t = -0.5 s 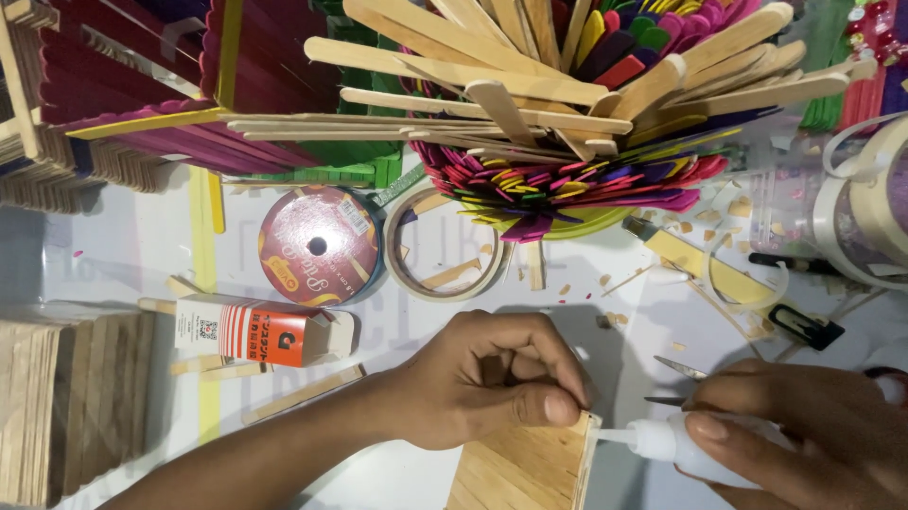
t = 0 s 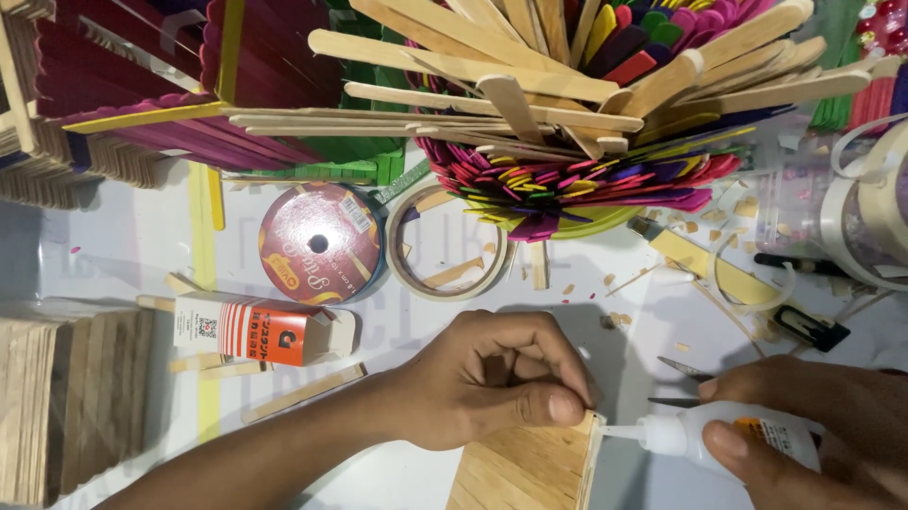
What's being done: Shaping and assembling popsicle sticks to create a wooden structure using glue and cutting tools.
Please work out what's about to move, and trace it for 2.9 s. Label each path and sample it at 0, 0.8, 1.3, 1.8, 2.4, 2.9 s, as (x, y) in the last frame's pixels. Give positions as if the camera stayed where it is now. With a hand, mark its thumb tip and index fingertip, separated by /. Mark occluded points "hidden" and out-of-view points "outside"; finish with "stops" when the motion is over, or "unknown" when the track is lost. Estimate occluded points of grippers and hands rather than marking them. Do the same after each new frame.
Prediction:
white glue bottle: (726, 436) (734, 453) (735, 450) (736, 449) (740, 443) (805, 357)
left hand: (572, 411)/(577, 396) (572, 427)/(577, 403) (570, 428)/(576, 405) (572, 430)/(578, 407) (571, 431)/(577, 407) (554, 419)/(565, 398)
right hand: (723, 424)/(707, 407) (740, 508)/(719, 430) (745, 501)/(720, 447) outside/(721, 456) (763, 495)/(733, 442) (755, 371)/(770, 338)

